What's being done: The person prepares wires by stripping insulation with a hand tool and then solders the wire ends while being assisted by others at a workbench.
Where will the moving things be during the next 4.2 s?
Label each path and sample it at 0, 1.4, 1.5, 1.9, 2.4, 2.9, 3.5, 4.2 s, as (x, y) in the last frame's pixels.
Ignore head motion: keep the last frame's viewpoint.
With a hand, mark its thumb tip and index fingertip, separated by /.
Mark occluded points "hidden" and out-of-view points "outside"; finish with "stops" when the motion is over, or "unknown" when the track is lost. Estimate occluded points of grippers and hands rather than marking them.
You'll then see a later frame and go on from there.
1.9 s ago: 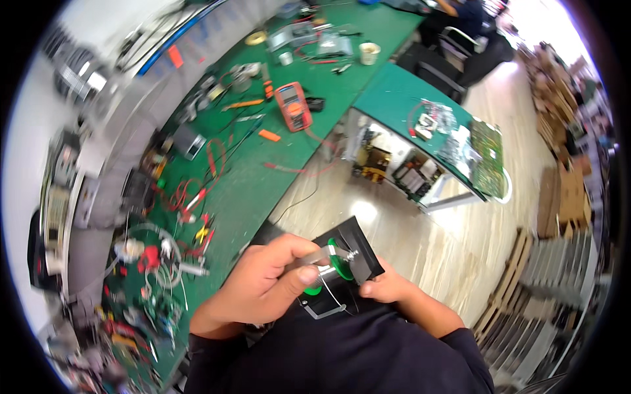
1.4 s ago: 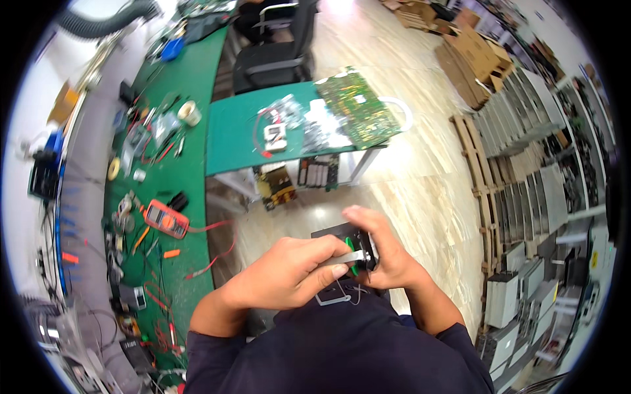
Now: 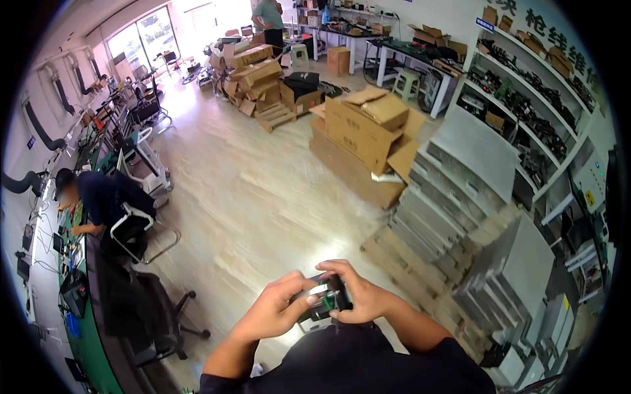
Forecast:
green solder spool on black metal stand: (323, 297) (265, 54) (272, 51) (294, 42) (322, 34) (349, 34) (394, 40) (396, 36)
left hand: (313, 299)/(318, 291) (264, 51)/(265, 52) (272, 48)/(273, 49) (294, 41)/(295, 41) (323, 33)/(324, 34) (350, 33)/(351, 34) (394, 39)/(395, 40) (394, 33)/(394, 33)
right hand: (331, 316)/(323, 265) (268, 58)/(269, 52) (273, 54)/(277, 49) (295, 45)/(300, 39) (322, 36)/(327, 32) (349, 35)/(355, 34) (394, 42)/(398, 40) (402, 36)/(399, 41)

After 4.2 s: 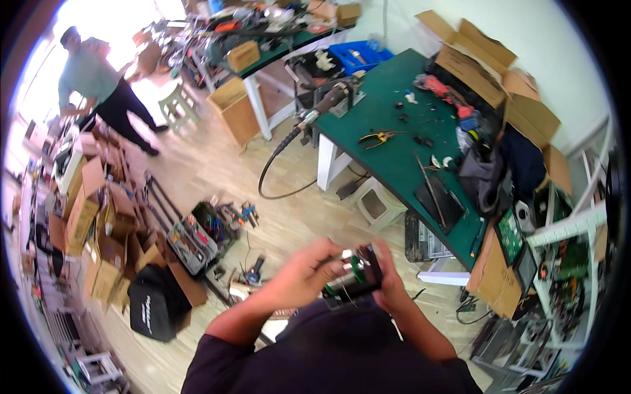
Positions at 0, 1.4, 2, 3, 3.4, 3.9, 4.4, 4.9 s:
green solder spool on black metal stand: (350, 278) (110, 184) (123, 87) (208, 15) (237, 23) (242, 30) (239, 25) (239, 25)
left hand: (341, 267)/(344, 258) (89, 169)/(93, 171) (112, 78)/(115, 79) (212, 8)/(214, 10) (243, 18)/(244, 20) (248, 26)/(250, 27) (196, 7)/(204, 3) (196, 19)/(197, 20)
right hand: (392, 281)/(373, 239) (210, 95)/(211, 100) (202, 32)/(203, 34) (178, 35)/(180, 36) (169, 33)/(170, 32) (171, 24)/(175, 21) (190, 6)/(191, 6) (195, 17)/(200, 14)

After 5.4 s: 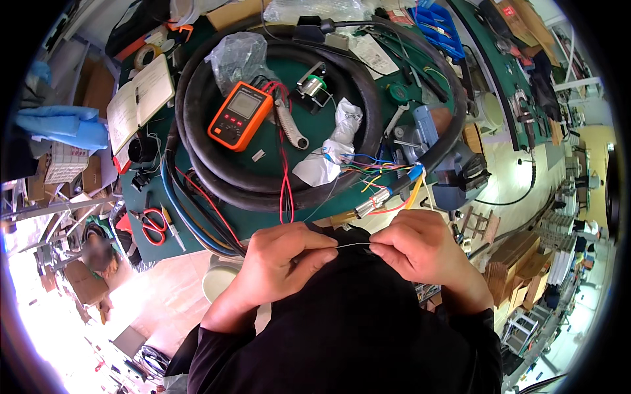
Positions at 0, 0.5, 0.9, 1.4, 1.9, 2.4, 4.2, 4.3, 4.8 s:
short black wire: hidden hidden hidden hidden hidden hidden (332, 288) (334, 293) (221, 306)
left hand: (331, 255)/(329, 244) (352, 263)/(355, 255) (320, 235)/(319, 231) (199, 216)/(202, 212) (195, 150)/(199, 144) (170, 143)/(173, 138) (320, 294)/(313, 290) (317, 297)/(309, 293) (232, 303)/(231, 303)
right hand: (374, 248)/(385, 244) (406, 260)/(408, 257) (429, 231)/(424, 232) (443, 217)/(437, 219) (466, 198)/(459, 197) (465, 227)/(459, 227) (346, 288)/(349, 285) (354, 287)/(357, 284) (376, 304)/(384, 302)

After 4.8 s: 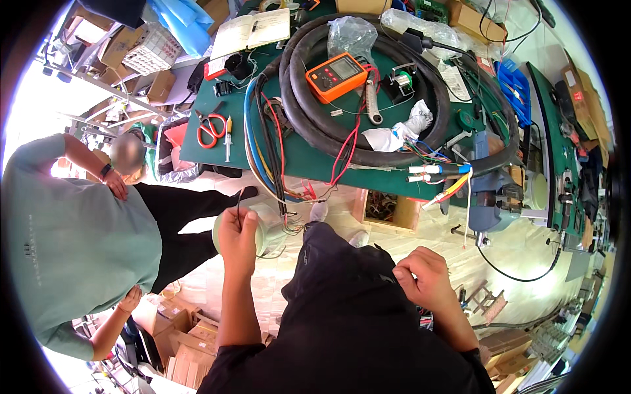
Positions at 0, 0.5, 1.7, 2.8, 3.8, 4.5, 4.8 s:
wire stripper with dark jaws and green handles: (275, 121) (275, 121) (275, 121) (410, 234) (403, 240) stops
short black wire: (240, 209) hidden hidden hidden (457, 242) (455, 246) (454, 248)
left hand: (252, 210)/(250, 213) (290, 156)/(278, 151) (265, 153)/(264, 137) (430, 211)/(432, 212) (450, 245)/(447, 236) (446, 248)/(445, 236) (445, 250)/(445, 240)
right hand: (394, 269)/(402, 270) (362, 251)/(367, 248) (367, 255)/(381, 233) (444, 299)/(473, 266) (436, 280)/(471, 245) stops

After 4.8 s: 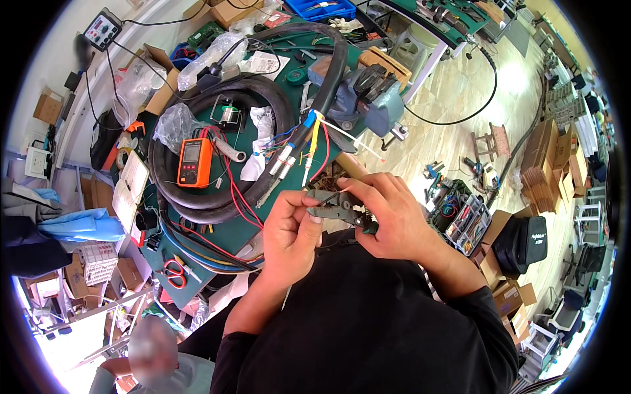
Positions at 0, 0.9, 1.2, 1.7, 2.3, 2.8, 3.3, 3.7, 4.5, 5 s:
wire stripper with dark jaws and green handles: (343, 210) (341, 209) (341, 209) (339, 218) (344, 260) (351, 262) (348, 248) (345, 248) (343, 257) (347, 269)
short black wire: (325, 199) (324, 199) (324, 198) (321, 208) (328, 251) (340, 252) (335, 245) (330, 247) (327, 248) (326, 261)
left hand: (316, 210)/(312, 203) (316, 208)/(312, 204) (316, 210)/(310, 204) (318, 219)/(324, 222) (321, 254)/(325, 270) (328, 257)/(325, 273) (330, 252)/(326, 246) (323, 252)/(326, 246) (316, 258)/(324, 268) (317, 266)/(314, 292)
right hand: (360, 227)/(344, 180) (357, 228)/(343, 188) (357, 229)/(344, 190) (357, 238)/(344, 203) (351, 279)/(343, 249) (355, 279)/(349, 251) (359, 252)/(356, 227) (359, 249)/(354, 226) (355, 274)/(342, 244) (350, 296)/(338, 263)

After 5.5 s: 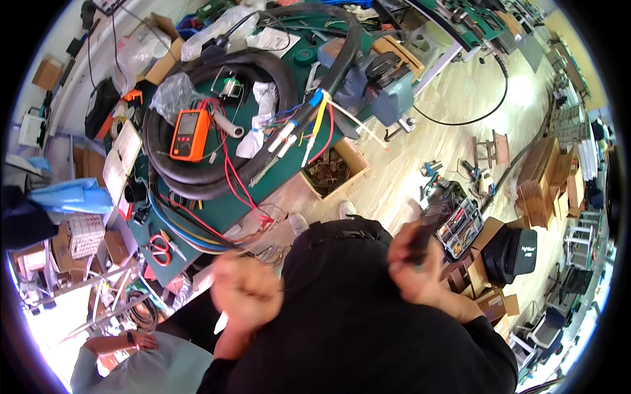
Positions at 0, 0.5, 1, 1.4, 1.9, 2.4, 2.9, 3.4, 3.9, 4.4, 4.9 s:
wire stripper with dark jaws and green handles: (424, 236) (341, 216) (204, 234) (190, 216) stops
short black wire: (264, 227) (221, 211) (180, 288) (168, 269) (258, 216) (326, 177) (326, 141) (321, 143) stops
left hand: (232, 248)/(244, 272) (213, 228)/(236, 233) (185, 294)/(194, 291) (173, 272)/(181, 262) (248, 213)/(256, 207) (315, 176)/(317, 172) (304, 157)/(289, 139) (311, 152)/(299, 130) (310, 154)/(301, 132) (311, 151)/(302, 135) (311, 148)/(306, 143)
right hand: (425, 219)/(421, 208) (344, 239)/(330, 204) (219, 236)/(205, 216) (200, 251)/(197, 238) (262, 223)/(261, 214) (336, 177)/(337, 181) (335, 142)/(338, 147) (328, 143)/(332, 145) stops

